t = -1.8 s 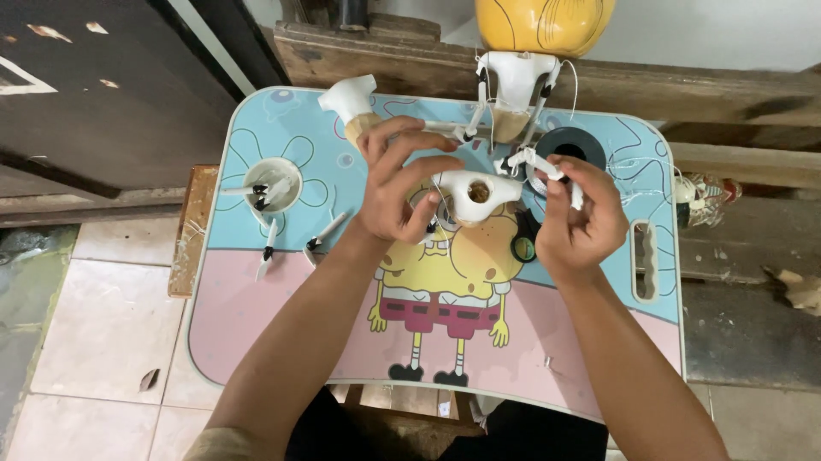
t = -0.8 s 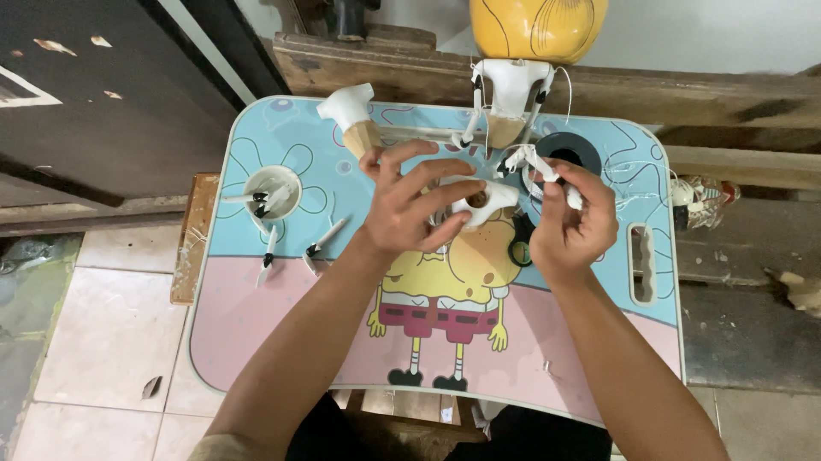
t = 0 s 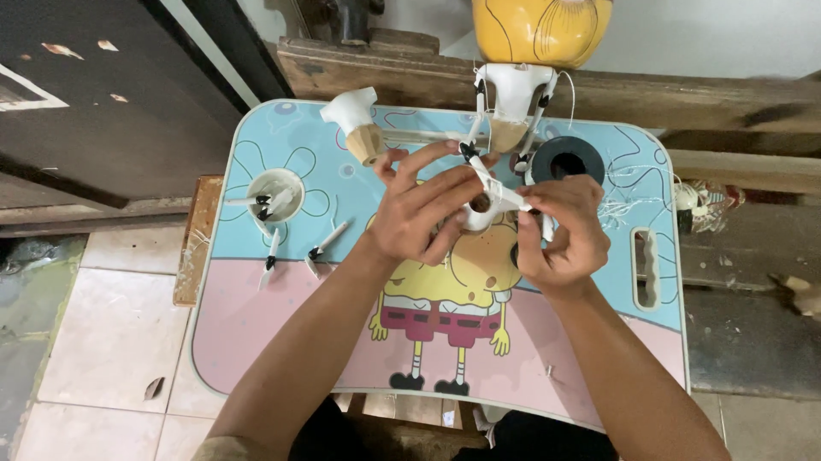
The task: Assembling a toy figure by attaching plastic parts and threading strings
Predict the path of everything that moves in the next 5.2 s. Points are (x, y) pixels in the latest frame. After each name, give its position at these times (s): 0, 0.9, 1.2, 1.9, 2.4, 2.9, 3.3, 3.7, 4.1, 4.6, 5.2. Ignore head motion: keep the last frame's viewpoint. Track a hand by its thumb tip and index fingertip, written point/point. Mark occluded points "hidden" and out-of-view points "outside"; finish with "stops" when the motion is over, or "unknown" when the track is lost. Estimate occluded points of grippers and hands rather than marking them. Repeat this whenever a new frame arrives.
white jointed puppet arm with black bands: (505, 192) (482, 198) (475, 205) (471, 214) (478, 215) (480, 215) (480, 218) (476, 209) (474, 207) (473, 216) (475, 215)
left hand: (465, 213)/(489, 187) (463, 233)/(482, 181) (463, 216)/(475, 192) (480, 224)/(480, 210) (477, 221)/(481, 208) (482, 222)/(485, 208) (480, 227)/(486, 212) (478, 217)/(469, 183) (486, 218)/(452, 217) (493, 229)/(474, 212) (488, 220)/(473, 220)
right hand: (520, 208)/(529, 201) (520, 209)/(520, 203) (505, 215)/(509, 208) (486, 228)/(490, 223) (494, 224)/(495, 228) (560, 215)/(542, 208) (501, 217)/(501, 200) (495, 223)/(499, 222) (495, 223)/(498, 224) (495, 216)/(500, 223) (498, 213)/(500, 220)

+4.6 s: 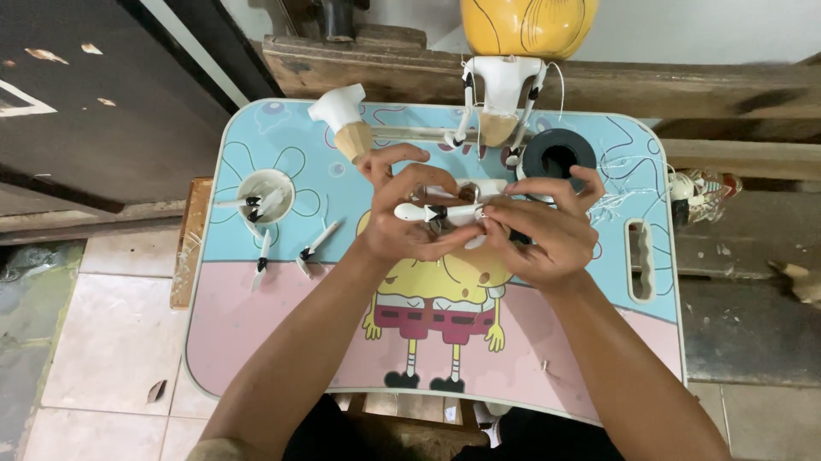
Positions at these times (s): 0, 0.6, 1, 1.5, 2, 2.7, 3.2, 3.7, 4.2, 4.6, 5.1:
left hand: (480, 225)/(461, 208) (475, 216)/(461, 216) (466, 214)/(459, 212) (463, 207)/(459, 206) (470, 216)/(461, 214) (473, 225)/(475, 203) (469, 212)/(467, 204) (471, 213)/(470, 204) (476, 214)/(477, 203) stops
right hand: (482, 212)/(487, 218) (485, 208)/(488, 216) (507, 195)/(494, 202) (523, 178)/(508, 191) (480, 208)/(482, 201) (478, 206)/(481, 213) (477, 212)/(479, 205) (536, 218)/(509, 228) (501, 289)/(485, 286) (483, 317)/(467, 313) (475, 318)/(463, 322)

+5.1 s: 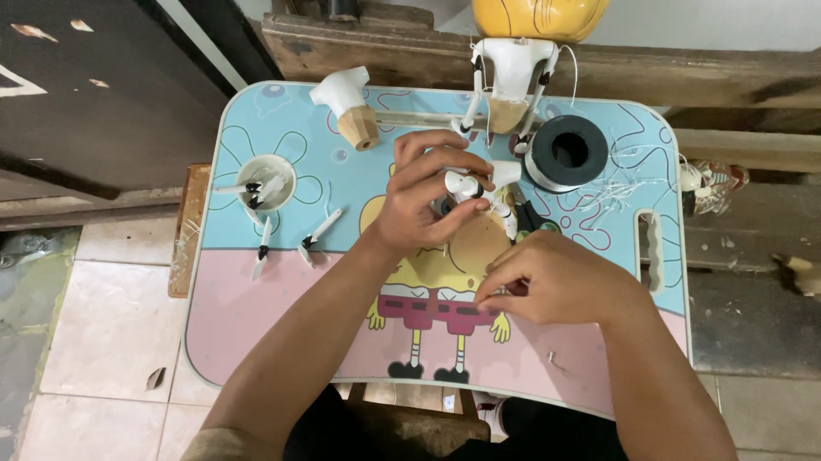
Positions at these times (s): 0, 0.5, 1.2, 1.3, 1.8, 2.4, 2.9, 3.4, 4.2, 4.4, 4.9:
white jointed puppet arm with black bands: (486, 197) (480, 198) (483, 196) (483, 196) (482, 198) (485, 197) (487, 199) (530, 176) (523, 172) (519, 176) (498, 190)
white puppet torso with neck hole: (490, 174) (490, 174) (490, 174) (490, 174) (490, 174) (490, 174) (477, 167) (453, 146) (438, 127) (443, 124) (441, 120)
left hand: (492, 201)/(487, 190) (494, 205)/(489, 198) (498, 203)/(478, 205) (497, 202)/(475, 205) (501, 199)/(498, 181) (501, 204)/(492, 187) (507, 211)/(494, 178) (462, 160)/(450, 128) (454, 157)/(422, 106) (449, 162)/(430, 115) (485, 184)/(484, 158)
right hand: (483, 308)/(470, 312) (505, 199)/(508, 204) (498, 198)/(502, 193) (496, 199)/(502, 191) (496, 198)/(501, 190) (497, 198)/(499, 189) (499, 195)/(502, 191) (536, 170)/(545, 166) (528, 171)/(535, 166) (524, 173)/(530, 169) (506, 188)/(508, 182)

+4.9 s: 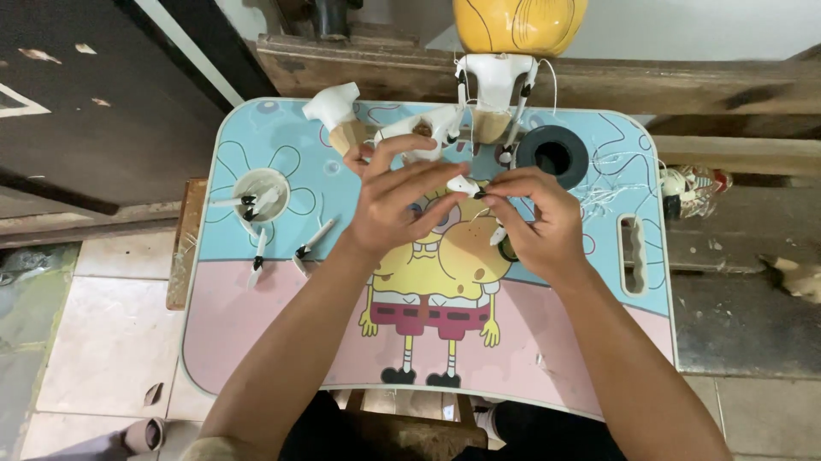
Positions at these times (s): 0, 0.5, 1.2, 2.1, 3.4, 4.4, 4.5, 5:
white jointed puppet arm with black bands: (480, 199) (476, 203) (483, 218) (490, 228) (492, 233) stops
left hand: (466, 193)/(464, 169) (463, 197)/(469, 182) (479, 205)/(479, 192) (480, 200)/(479, 200) (479, 199)/(478, 202) (484, 201)/(483, 203) stops
right hand: (489, 196)/(490, 191) (498, 188)/(498, 184) (514, 179)/(517, 176) (485, 196)/(485, 191) stops

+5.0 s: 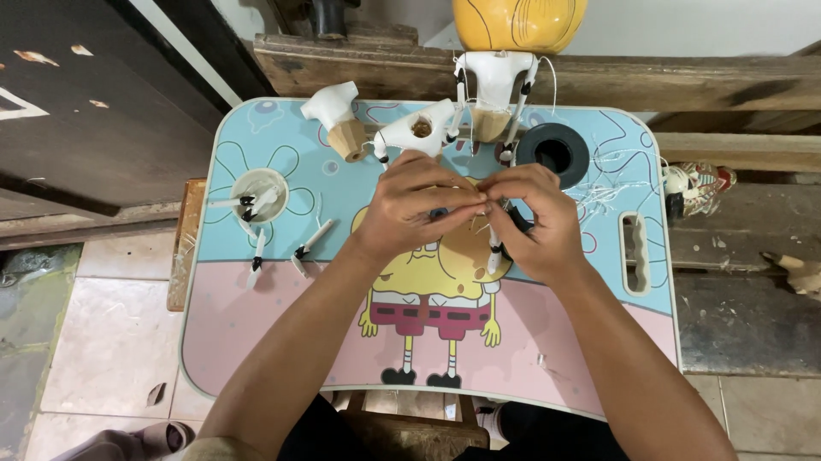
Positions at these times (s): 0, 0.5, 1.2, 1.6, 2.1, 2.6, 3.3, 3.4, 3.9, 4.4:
white jointed puppet arm with black bands: (495, 237) (492, 233) (491, 231) (492, 232) (496, 228) (497, 229) (497, 232) (497, 231) (489, 213) (489, 217)
left hand: (484, 204)/(484, 203) (483, 202)/(479, 203) (483, 201)/(482, 201) (485, 202)/(482, 202) (483, 198)/(481, 199) (481, 198)/(480, 198) (482, 200)/(482, 202) (481, 199)/(482, 201) (490, 212)/(470, 181) (487, 217)/(462, 190)

